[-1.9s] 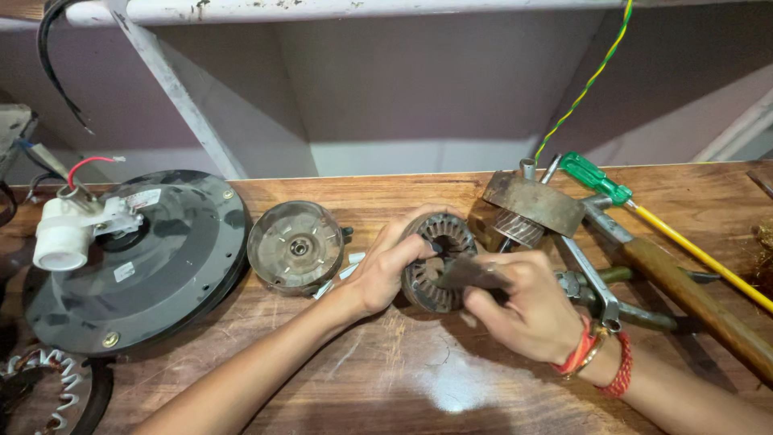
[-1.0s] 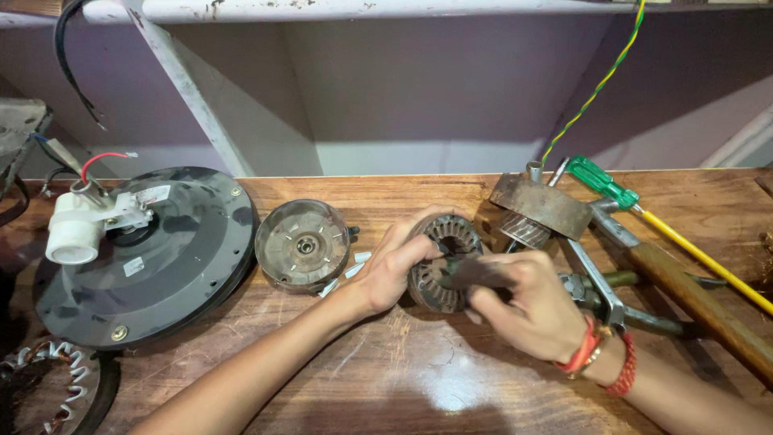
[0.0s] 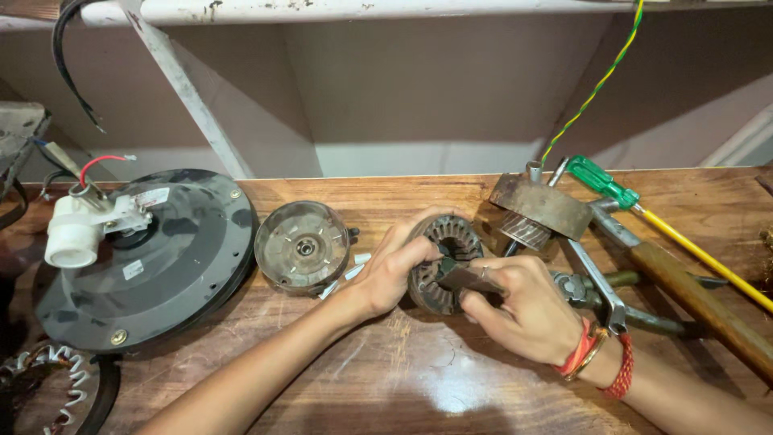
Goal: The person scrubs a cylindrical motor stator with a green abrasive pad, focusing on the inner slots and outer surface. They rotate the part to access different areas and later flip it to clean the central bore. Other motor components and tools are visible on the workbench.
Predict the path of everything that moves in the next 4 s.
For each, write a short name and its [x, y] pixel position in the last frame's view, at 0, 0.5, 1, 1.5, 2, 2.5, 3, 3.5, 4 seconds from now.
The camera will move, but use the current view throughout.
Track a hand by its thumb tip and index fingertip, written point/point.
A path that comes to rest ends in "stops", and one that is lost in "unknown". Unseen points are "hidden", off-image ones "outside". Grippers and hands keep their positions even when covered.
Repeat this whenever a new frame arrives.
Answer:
right hand: [469, 297]/[471, 297] [475, 296]/[464, 290] [472, 297]/[459, 286] [469, 299]/[463, 288] [473, 291]/[463, 283] [468, 300]/[468, 291] [473, 298]/[460, 281] [476, 296]/[468, 291] [456, 321]/[455, 290]

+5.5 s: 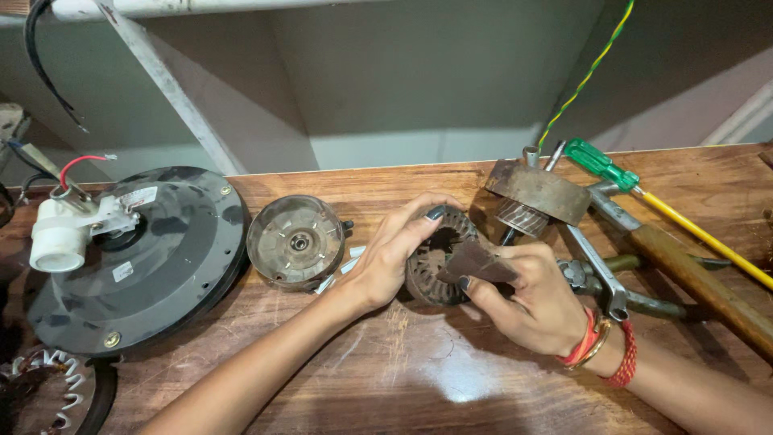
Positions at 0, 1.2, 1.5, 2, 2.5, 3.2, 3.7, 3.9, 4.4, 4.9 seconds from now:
brown and green abrasive pad: [475, 262] [478, 262] [473, 265] [466, 268] [467, 268] [468, 270] [466, 268] [474, 267] [460, 271] [472, 252]
left hand: [432, 222]/[456, 211] [432, 221]/[456, 209] [432, 223]/[459, 210] [434, 223]/[457, 207] [434, 223]/[456, 210] [433, 225]/[460, 210] [433, 223]/[457, 212] [432, 225]/[458, 210] [432, 226]/[459, 210] [442, 237]/[459, 199]
right hand: [463, 282]/[470, 298] [476, 280]/[469, 296] [471, 282]/[469, 297] [468, 289]/[469, 287] [463, 291]/[466, 291] [468, 291]/[459, 278] [467, 290]/[463, 286] [468, 284]/[462, 288] [466, 297]/[469, 294] [440, 301]/[481, 296]

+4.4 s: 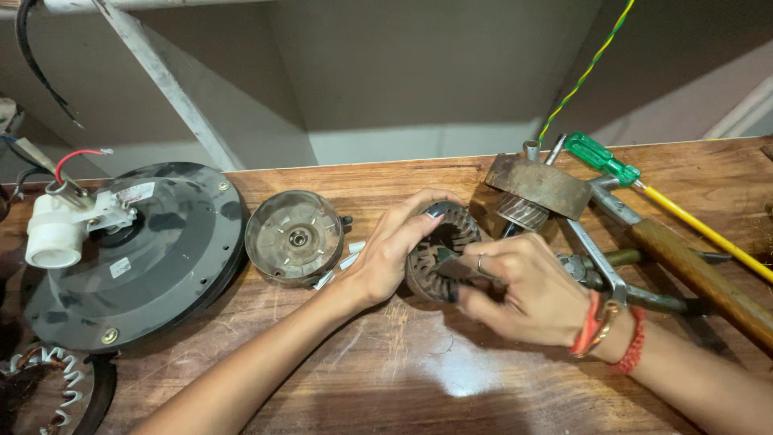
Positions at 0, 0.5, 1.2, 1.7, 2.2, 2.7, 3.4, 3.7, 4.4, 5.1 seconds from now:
round slotted metal motor stator: [443, 251] [443, 241] [438, 247] [437, 247] [422, 237] [428, 243] [454, 247] [448, 248] stops
brown and green abrasive pad: [460, 266] [472, 247] [469, 251] [480, 247] [499, 238] [477, 263] [507, 243] [493, 233] [455, 269] [457, 266]
left hand: [432, 220]/[459, 205] [442, 231]/[458, 194] [426, 215]/[455, 200] [428, 215]/[454, 202] [405, 200]/[411, 170] [448, 201]/[415, 206] [463, 319]/[465, 196] [460, 324]/[456, 183] [445, 302]/[453, 172] [449, 302]/[453, 180]
right hand: [466, 292]/[468, 289] [440, 296]/[481, 291] [467, 275]/[473, 289] [478, 264]/[459, 254] [482, 261]/[483, 236] [460, 288]/[471, 263] [493, 248]/[509, 254] [487, 244]/[490, 214] [465, 295]/[458, 275] [465, 281]/[460, 275]

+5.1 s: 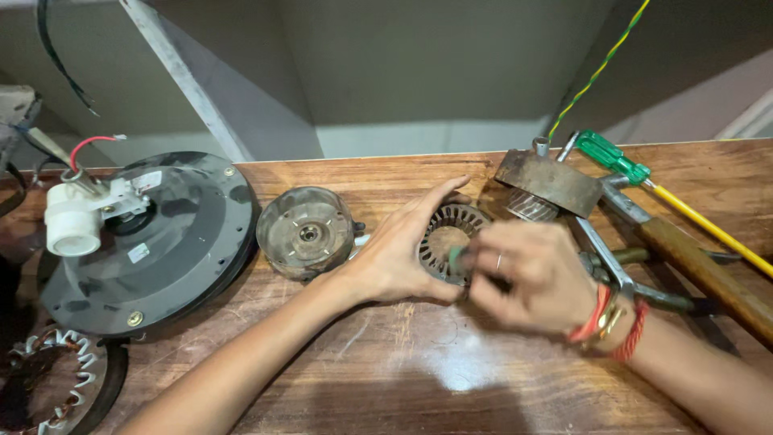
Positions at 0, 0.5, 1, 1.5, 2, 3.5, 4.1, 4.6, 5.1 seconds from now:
brown and green abrasive pad: [466, 261] [461, 280] [464, 279] [471, 259] [467, 261] [459, 273] [459, 272] [465, 266] [472, 251]
right hand: [474, 276]/[468, 270] [471, 291]/[473, 281] [473, 293]/[470, 282] [475, 280]/[471, 259] [480, 282]/[471, 268] [466, 287]/[463, 276] [465, 288]/[467, 275] [469, 283]/[469, 267] [476, 277]/[473, 257]

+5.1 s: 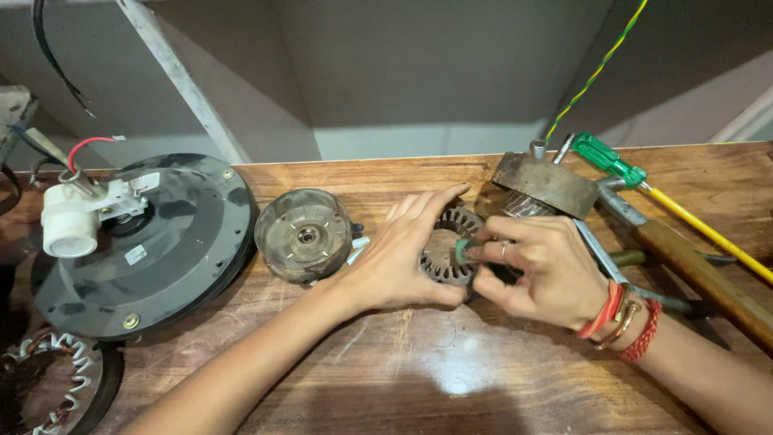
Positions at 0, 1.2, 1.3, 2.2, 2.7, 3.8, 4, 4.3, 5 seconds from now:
brown and green abrasive pad: [470, 253] [470, 252] [465, 266] [457, 274] [470, 252] [459, 267] [467, 254] [473, 246] [460, 266]
left hand: [457, 297]/[463, 186] [460, 297]/[464, 187] [461, 299]/[466, 184] [455, 299]/[465, 186] [459, 296]/[465, 187] [463, 301]/[468, 184] [464, 296]/[432, 184] [453, 290]/[454, 172] [455, 294]/[441, 177]
right hand: [473, 279]/[471, 258] [473, 279]/[471, 258] [473, 286]/[471, 266] [463, 286]/[459, 278] [471, 281]/[471, 260] [472, 282]/[464, 270] [477, 274]/[473, 258] [476, 270]/[478, 255] [467, 286]/[471, 270]

